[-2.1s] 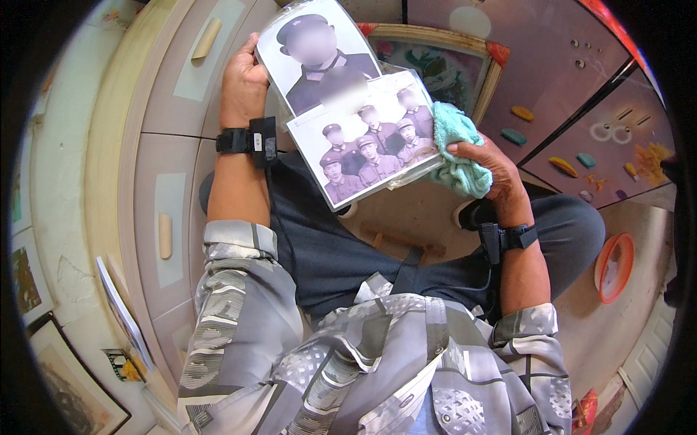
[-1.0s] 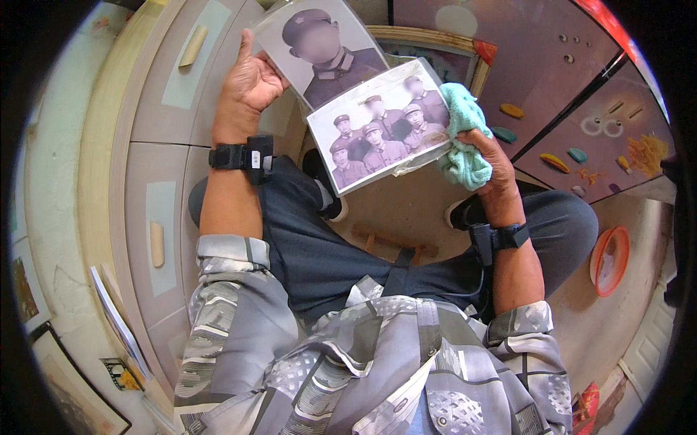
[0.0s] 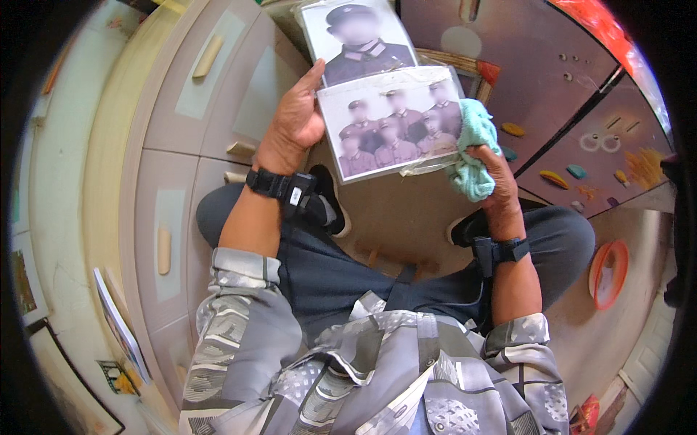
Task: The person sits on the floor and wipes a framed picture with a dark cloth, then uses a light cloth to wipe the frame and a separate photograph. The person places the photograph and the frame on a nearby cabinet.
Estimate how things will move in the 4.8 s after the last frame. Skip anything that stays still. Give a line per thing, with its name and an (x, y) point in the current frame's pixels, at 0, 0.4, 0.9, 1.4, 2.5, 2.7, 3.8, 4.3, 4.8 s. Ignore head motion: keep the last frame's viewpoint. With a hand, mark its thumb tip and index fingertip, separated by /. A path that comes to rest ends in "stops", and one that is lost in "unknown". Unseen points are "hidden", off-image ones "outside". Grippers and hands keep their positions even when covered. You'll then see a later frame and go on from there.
taped pair of laminated photographs: (375, 80) (373, 78) (369, 77) (369, 77) (368, 76) (370, 76) (406, 77) (381, 90) (368, 76)
mint green cloth: (475, 149) (476, 149) (483, 141) (514, 132) (516, 118) (516, 116) (394, 100) (447, 109) (509, 104)
left hand: (320, 59)/(345, 58) (317, 62)/(358, 63) (318, 66)/(350, 67) (314, 65)/(346, 66) (313, 65)/(350, 65) (311, 65)/(349, 66) (336, 85)/(375, 91) (331, 75)/(373, 83) (315, 68)/(357, 71)
right hand: (472, 149)/(465, 126) (472, 146)/(468, 124) (485, 136)/(483, 119) (524, 120)/(520, 109) (532, 108)/(521, 97) (527, 105)/(518, 96) (383, 149)/(360, 114) (451, 134)/(452, 104) (508, 104)/(524, 87)

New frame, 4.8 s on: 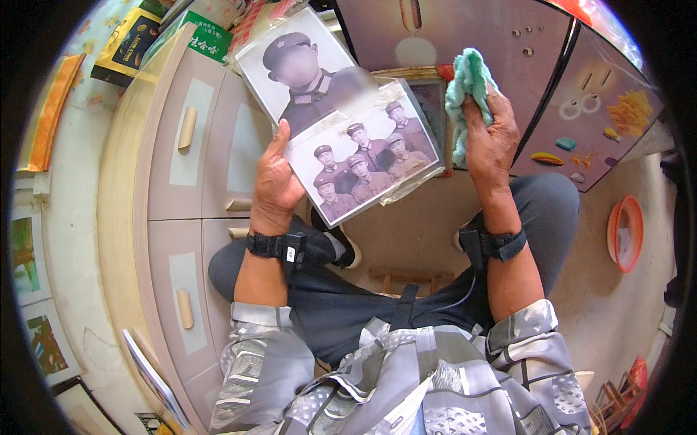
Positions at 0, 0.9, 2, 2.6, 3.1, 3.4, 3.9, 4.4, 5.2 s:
taped pair of laminated photographs: (332, 115) (337, 121) (338, 120) (337, 119) (339, 118) (338, 116) (336, 119) (335, 121) (385, 131)
mint green cloth: (468, 100) (366, 128) (455, 117) (456, 118) (459, 122) (462, 122) (458, 125) (400, 132) (370, 139)
left hand: (283, 120)/(322, 113) (299, 123)/(333, 119) (283, 122)/(320, 117) (282, 120)/(321, 117) (279, 122)/(312, 117) (282, 121)/(317, 117) (282, 120)/(312, 115) (291, 121)/(326, 116) (335, 164)/(349, 133)
right hand: (467, 100)/(477, 78) (380, 160)/(365, 133) (459, 106)/(456, 94) (459, 105)/(458, 95) (460, 113)/(459, 100) (462, 117)/(464, 102) (458, 122)/(462, 106) (404, 155)/(394, 125) (368, 177)/(341, 156)

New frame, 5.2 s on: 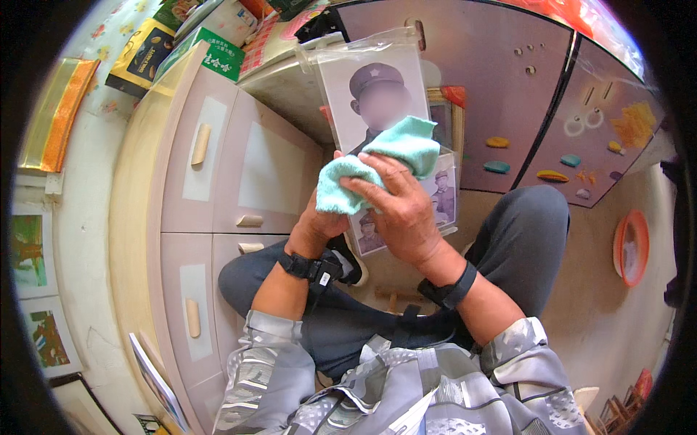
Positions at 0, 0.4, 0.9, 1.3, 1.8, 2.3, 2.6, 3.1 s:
taped pair of laminated photographs: (392, 152) (393, 184) (392, 187) (391, 190) (393, 206) (384, 210) (384, 217) (394, 223)
mint green cloth: (377, 161) (419, 131) (386, 158) (442, 156) (439, 163) (417, 152) (402, 174) (427, 147)
left hand: (344, 185)/(358, 154) (374, 180)/(389, 170) (377, 206)/(381, 174) (370, 207)/(376, 174) (356, 185)/(368, 164) (354, 164)/(362, 153) (354, 170)/(368, 161) (369, 182)/(379, 168)
right hand: (375, 198)/(349, 177) (420, 155)/(416, 128) (393, 182)/(377, 164) (435, 145)/(435, 141) (429, 161)/(427, 147) (411, 173)/(422, 145) (377, 200)/(357, 176) (434, 164)/(425, 141)

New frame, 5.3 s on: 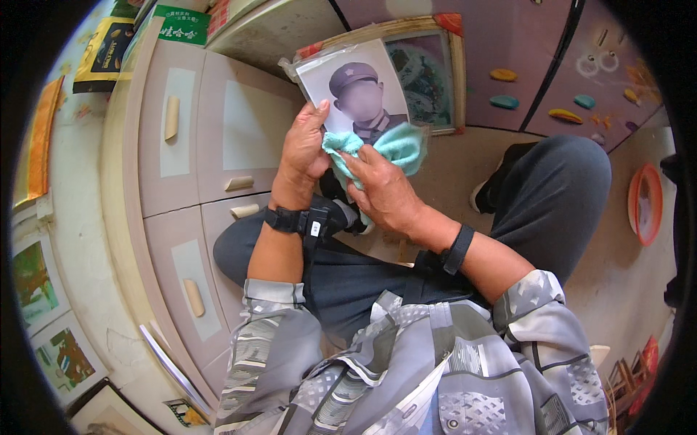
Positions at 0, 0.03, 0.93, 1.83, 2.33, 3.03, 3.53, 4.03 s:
taped pair of laminated photographs: (365, 126) (364, 126) (342, 123) (328, 102) (341, 89) (310, 114) (303, 115) (302, 114)
mint green cloth: (376, 150) (375, 152) (393, 144) (402, 191) (406, 188) (471, 101) (470, 48) outside
left hand: (324, 103)/(335, 95) (323, 103)/(333, 95) (279, 92)/(288, 80) (233, 93)/(240, 80) (249, 84)/(262, 69) (248, 99)/(251, 83) (250, 98)/(251, 82) (260, 91)/(267, 78)
right hand: (355, 183)/(339, 156) (353, 188)/(338, 161) (398, 144)/(399, 129) (393, 168)/(394, 162) (413, 159)/(402, 158) (521, 89)/(495, 76) (509, 29)/(472, 19) outside

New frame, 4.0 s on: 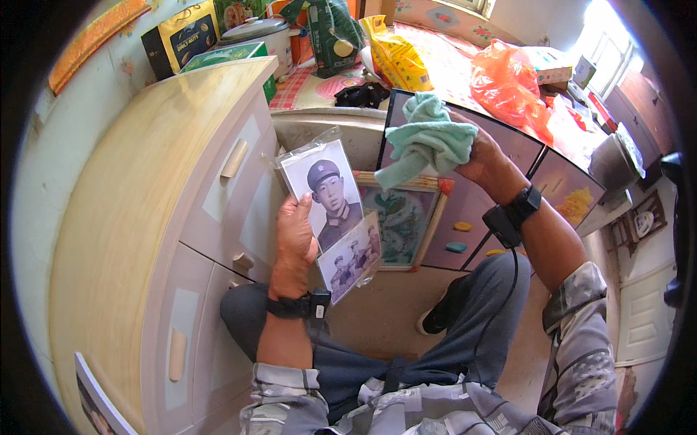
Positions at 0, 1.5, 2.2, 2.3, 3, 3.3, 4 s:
taped pair of laminated photographs: (338, 226) (336, 221) (341, 233) (338, 233) (351, 203) (350, 192) (343, 168)
mint green cloth: (428, 141) (504, 52) (555, 59) (553, 86) (349, 83) (327, 64) (314, 78)
left hand: (312, 193)/(320, 184) (310, 197)/(316, 187) (321, 198)/(330, 190) (321, 198)/(329, 189) (341, 202)/(343, 202) (340, 200)/(343, 196) (335, 189)/(335, 183)
right hand: (447, 109)/(424, 109) (527, 35)/(515, 41) (584, 111)/(574, 102) (578, 103)/(566, 94) (371, 74)/(366, 72) (351, 57)/(349, 50) (394, 137)/(391, 123)

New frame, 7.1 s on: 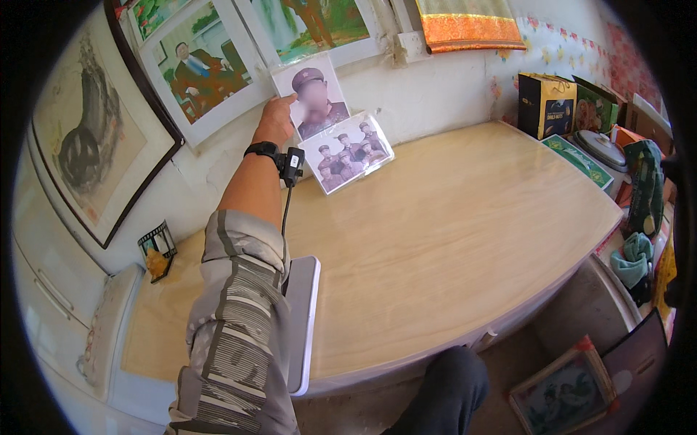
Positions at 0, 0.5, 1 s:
taped pair of laminated photographs: (329, 128) (346, 155) (361, 180)
left hand: (294, 93)/(294, 92) (304, 129)/(302, 124) (313, 198)/(338, 186)

